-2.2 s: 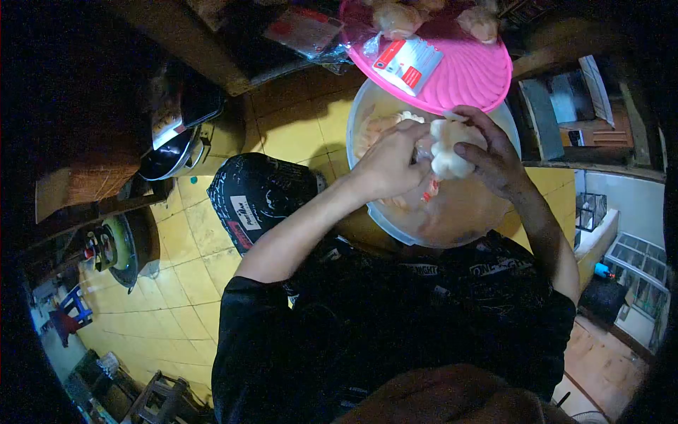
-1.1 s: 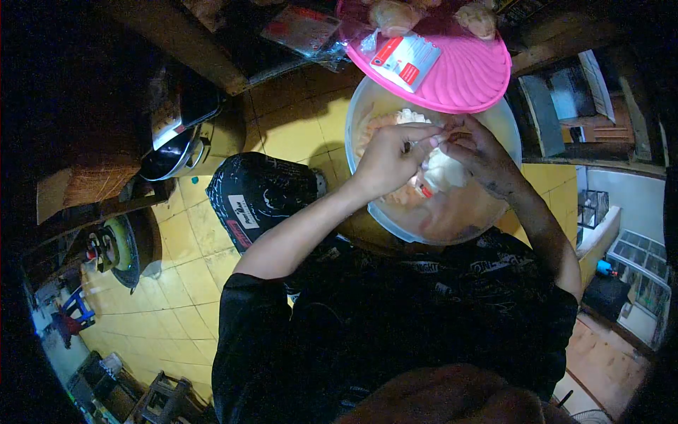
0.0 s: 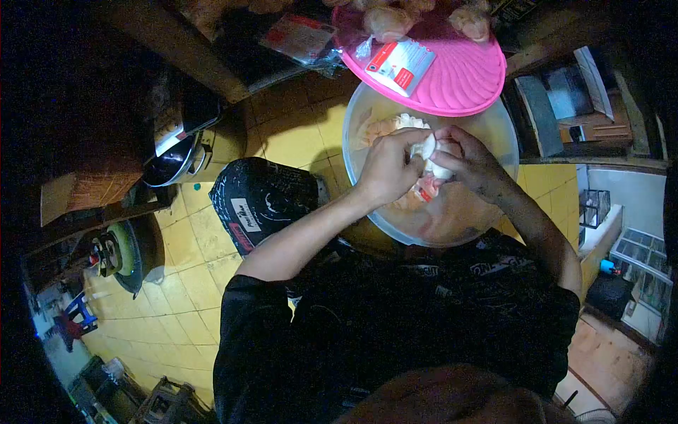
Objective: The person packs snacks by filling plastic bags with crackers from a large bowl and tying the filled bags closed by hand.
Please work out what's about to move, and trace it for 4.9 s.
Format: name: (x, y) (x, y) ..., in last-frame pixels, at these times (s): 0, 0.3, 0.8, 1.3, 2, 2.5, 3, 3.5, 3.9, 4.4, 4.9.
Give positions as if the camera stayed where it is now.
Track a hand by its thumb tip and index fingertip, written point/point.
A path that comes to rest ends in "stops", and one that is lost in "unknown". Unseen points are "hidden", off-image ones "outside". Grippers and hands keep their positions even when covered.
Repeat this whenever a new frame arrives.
clear plastic bag: (423, 162) (424, 161) (423, 170) (426, 153) (411, 140) (392, 124) (378, 126) (394, 136) (413, 147) (423, 160) (422, 159)
left hand: (422, 152)/(428, 132) (424, 147)/(429, 129) (414, 139)/(424, 119) (431, 151)/(435, 134) (398, 125)/(407, 123) (378, 119)/(389, 107) (366, 114)/(369, 96) (378, 118)/(384, 107) (420, 140)/(420, 122) (413, 144)/(429, 131) (423, 151)/(435, 133)
right hand: (434, 150)/(429, 137) (430, 155)/(434, 138) (444, 142)/(436, 126) (437, 151)/(432, 130) (425, 126)/(415, 118) (405, 159)/(406, 156) (386, 192)/(389, 186) (429, 157)/(423, 147) (423, 159)/(419, 137) (425, 153)/(423, 116) (425, 149)/(416, 118)

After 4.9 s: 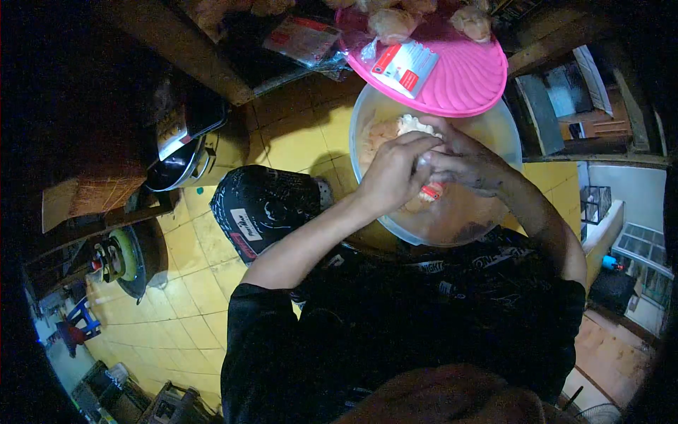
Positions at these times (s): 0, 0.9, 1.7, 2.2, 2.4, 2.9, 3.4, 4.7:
clear plastic bag: (426, 166) (424, 151) (425, 156) (455, 151) (434, 194) (362, 83) (440, 78) (419, 138)
left hand: (427, 158)/(439, 139) (390, 123)/(405, 104) (432, 157)/(440, 152) (447, 161)/(436, 143) (438, 155)/(459, 168) (410, 111)/(416, 131) (410, 116)/(417, 133) (416, 122)/(409, 106)
right hand: (429, 155)/(420, 123) (423, 146)/(413, 119) (464, 107)/(443, 82) (480, 87)/(472, 120) (422, 192)/(427, 168) (435, 115)/(444, 114) (443, 130)/(437, 115) (433, 109)/(428, 95)

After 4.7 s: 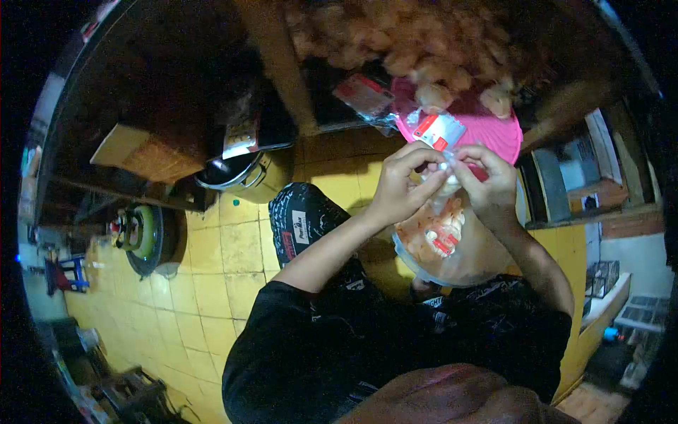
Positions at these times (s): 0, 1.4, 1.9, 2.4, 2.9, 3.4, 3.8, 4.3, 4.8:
clear plastic bag: (444, 182) (447, 193) (449, 195) (445, 196) (452, 195) (465, 220) (462, 178) hidden hidden
red and white pack of plastic bags: (439, 130) (439, 130) (439, 130) (439, 130) (439, 130) (439, 130) (439, 130) (446, 136) (451, 143)
left hand: (443, 171)/(440, 160) (449, 184)/(447, 170) (450, 193)/(446, 178) (440, 174)/(441, 163) (447, 181)/(454, 169) (460, 211)/(458, 203) (440, 169)/(446, 160) (424, 155)/(437, 142) (441, 153)/(446, 147)
right hand: (455, 164)/(453, 154) (459, 173)/(456, 165) (456, 189)/(456, 179) (456, 180)/(457, 172) (457, 189)/(463, 182) (474, 197)/(473, 202) (485, 216)/(488, 216) (454, 188)/(457, 183) (459, 166)/(458, 153)

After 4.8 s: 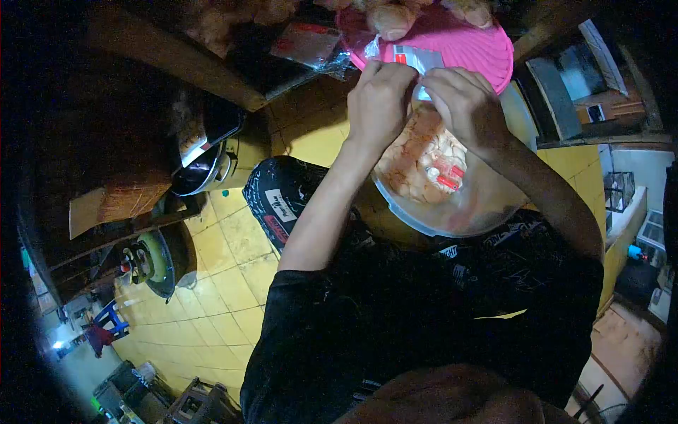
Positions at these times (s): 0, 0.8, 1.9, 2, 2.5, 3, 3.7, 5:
red and white pack of plastic bags: (418, 68) (435, 76) (439, 70) (440, 70) (447, 84) (424, 66) stops
clear plastic bag: hidden hidden hidden hidden hidden (463, 112) (440, 120) (399, 130)
left hand: (408, 83)/(413, 74) (426, 102)/(435, 88) (438, 89)/(439, 82) (439, 90)/(442, 82) (443, 92)/(446, 81) (423, 77)/(421, 59) (395, 94)/(382, 81) (382, 123)/(389, 119)
right hand: (434, 93)/(429, 78) (448, 91)/(449, 85) (461, 95)/(460, 86) (466, 96)/(463, 82) (472, 95)/(468, 87) (502, 85)/(497, 87) (484, 108)/(490, 115) (426, 179)/(421, 175)

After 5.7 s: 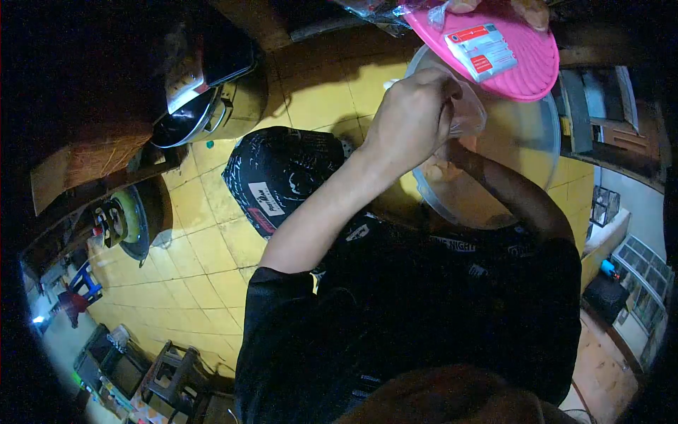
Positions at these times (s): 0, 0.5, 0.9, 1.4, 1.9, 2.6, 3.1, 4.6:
clear plastic bag: (464, 113) (467, 121) (478, 125) (491, 153) (485, 141) (476, 142) (475, 140) (479, 128)
handful of white crackers: hidden (437, 164) (507, 148) (501, 159) (505, 142) hidden hidden hidden
left hand: (443, 102)/(454, 92) (448, 100)/(459, 93) (462, 116)/(472, 97) (507, 164)/(505, 133) (482, 151)/(495, 120) (480, 145)/(483, 128) (467, 108)/(473, 105) (472, 118)/(470, 100)
right hand: (428, 154)/(416, 146) (480, 158)/(457, 151) (515, 156)/(497, 131) (495, 173)/(485, 152) (500, 141)/(497, 120) (478, 141)/(470, 142) (484, 117)/(484, 98) (505, 137)/(501, 108)

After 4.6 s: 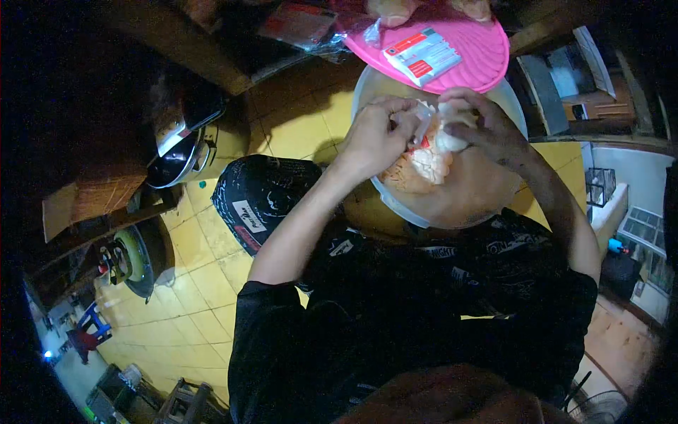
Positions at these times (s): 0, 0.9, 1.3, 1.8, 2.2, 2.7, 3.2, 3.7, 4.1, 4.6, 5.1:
clear plastic bag: (423, 125) (425, 137) (433, 147) (423, 143) (420, 142) (403, 131) (379, 123) (397, 126) (423, 146) (415, 140) (429, 140)
handful of white crackers: (452, 125) (444, 128) (439, 125) (432, 127) (432, 126) hidden hidden hidden hidden hidden hidden
left hand: (413, 118)/(411, 102) (425, 134)/(428, 110) (445, 139)/(434, 117) (429, 118)/(421, 101) (426, 121)/(425, 108) (383, 108)/(395, 100) (358, 93)/(367, 89) (382, 114)/(388, 97) (431, 140)/(422, 106) (407, 122)/(413, 102) (404, 116)/(419, 97)
right hand: (445, 126)/(441, 102) (443, 134)/(439, 107) (444, 135)/(438, 107) (441, 145)/(427, 116) (440, 135)/(433, 120) (429, 138)/(435, 133) (408, 184)/(401, 169) (435, 132)/(429, 116) (433, 124)/(438, 104) (438, 127)/(433, 112) (443, 131)/(432, 110)

